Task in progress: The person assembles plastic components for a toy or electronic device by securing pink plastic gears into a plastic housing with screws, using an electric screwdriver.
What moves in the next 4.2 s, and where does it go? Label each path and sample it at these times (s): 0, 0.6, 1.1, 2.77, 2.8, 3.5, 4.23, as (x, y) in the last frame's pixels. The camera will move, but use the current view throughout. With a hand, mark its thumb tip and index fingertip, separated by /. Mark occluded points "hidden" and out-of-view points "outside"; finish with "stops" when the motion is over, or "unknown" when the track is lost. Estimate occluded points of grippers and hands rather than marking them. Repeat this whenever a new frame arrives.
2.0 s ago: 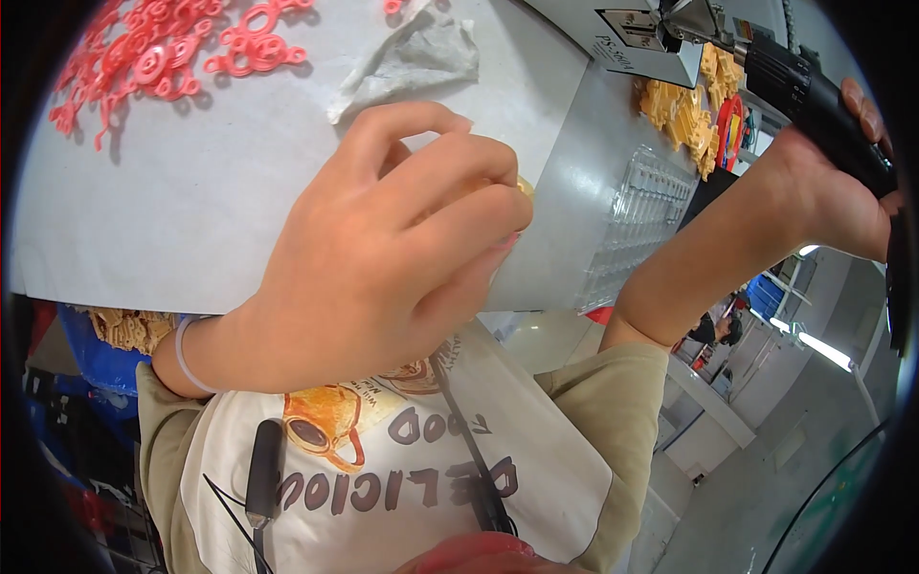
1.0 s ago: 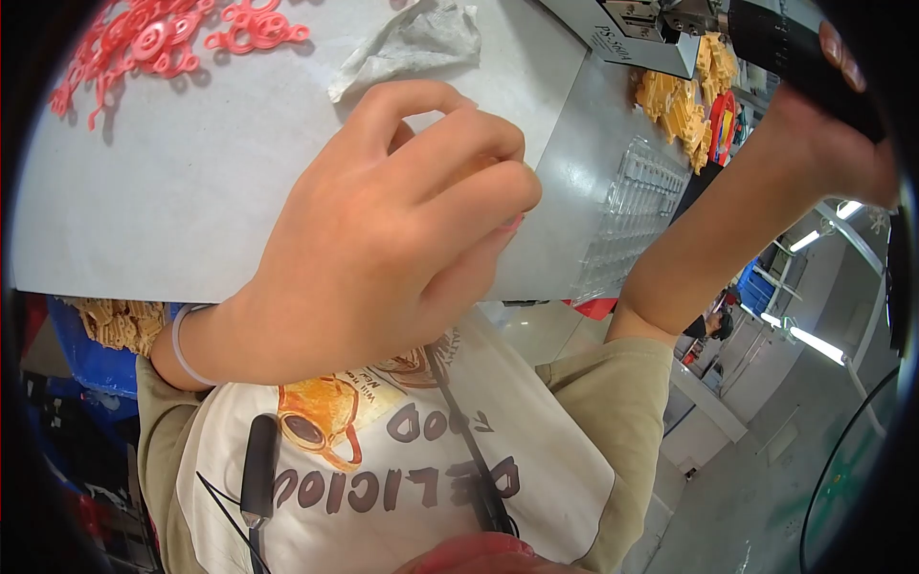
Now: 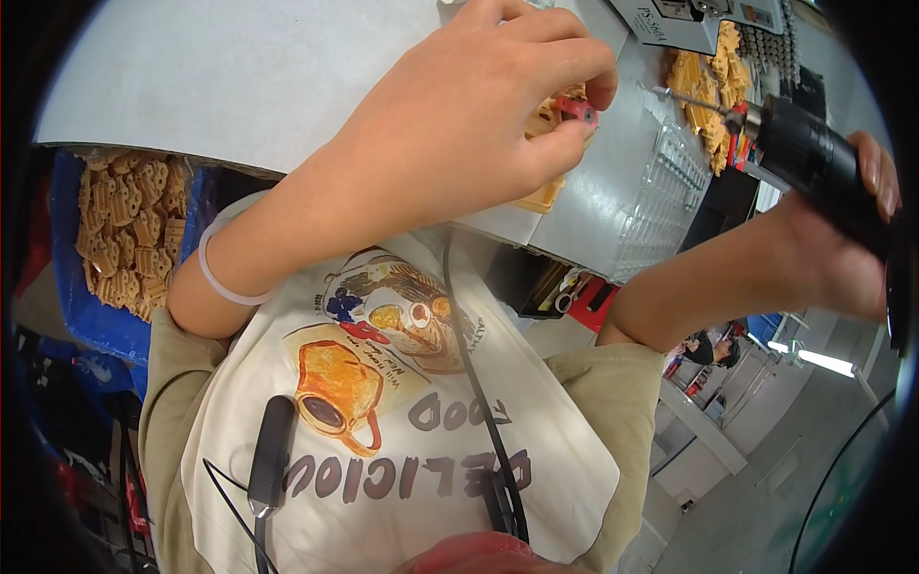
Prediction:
black electric screwdriver: (830, 175) (768, 163) (766, 161) (748, 188) (744, 196) (761, 203) (748, 194)
tan plastic housing with pink gear: (557, 126) (556, 128) (559, 126) (564, 131) (564, 132) (555, 200) hidden
left hand: (592, 128)/(586, 90) (577, 144)/(590, 98) (569, 140)/(582, 103) (575, 133)/(582, 115) (576, 135)/(582, 118) (528, 218)/(572, 138) unknown

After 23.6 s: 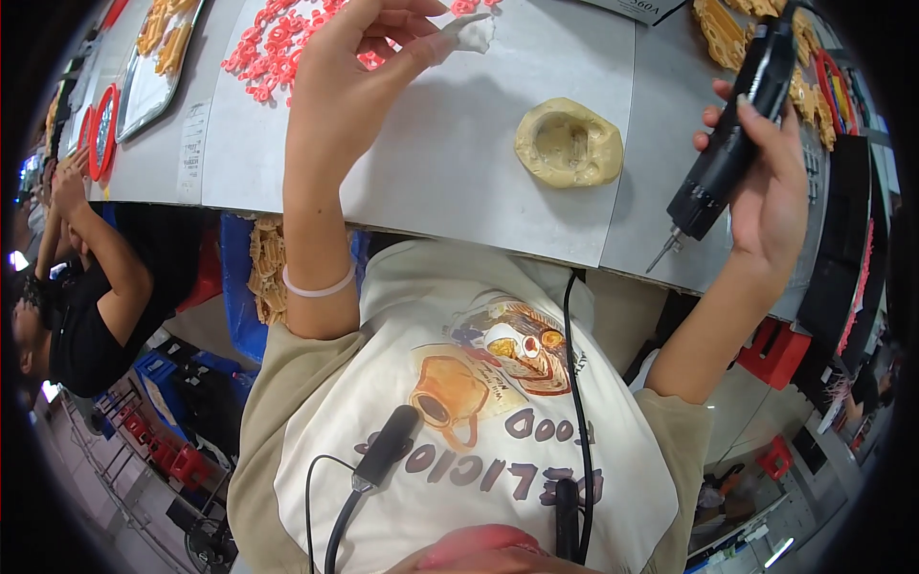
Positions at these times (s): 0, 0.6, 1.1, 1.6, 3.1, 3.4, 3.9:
black electric screwdriver: (737, 132) (659, 123) stops
crumpled white wipe: (468, 33) (514, 84) (587, 138) (749, 107) (686, 193) stops
bunch of tan plastic housings: hidden hidden hidden hidden (793, 97) (608, 186) (558, 211)
left hand: (440, 43)/(429, 16) (457, 95)/(438, 49) (525, 155)/(510, 110) (459, 104)/(447, 92) (503, 169)/(504, 135) (588, 264)/(581, 129) (558, 270)/(570, 135)
right hand: (753, 103)/(750, 74) (675, 130)/(686, 74) (567, 158)/(586, 125) (776, 138)/(787, 121) (794, 100)/(802, 77) (618, 198)/(666, 116) (582, 211)/(585, 121)

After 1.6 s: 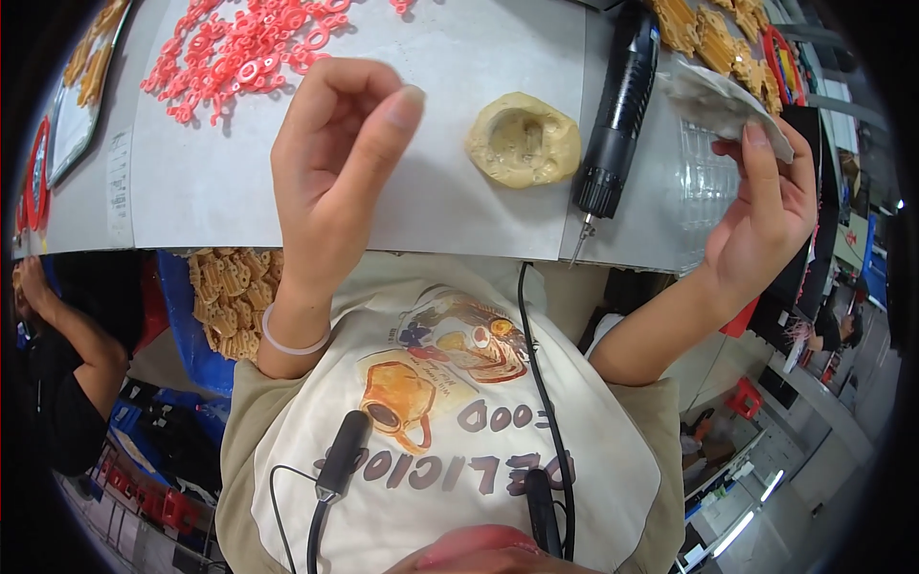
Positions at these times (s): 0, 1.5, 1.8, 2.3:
crumpled white wipe: (725, 106) (649, 184) stops
bunch of tan plastic housings: hidden (748, 79) (576, 186) (518, 212)
left hand: (409, 107)/(394, 93) (453, 170)/(454, 134) (557, 266)/(557, 135) (520, 270)/(539, 138)
right hand: (740, 128)/(750, 110) (749, 82)/(759, 61) (583, 196)/(632, 109) (546, 211)/(539, 113)

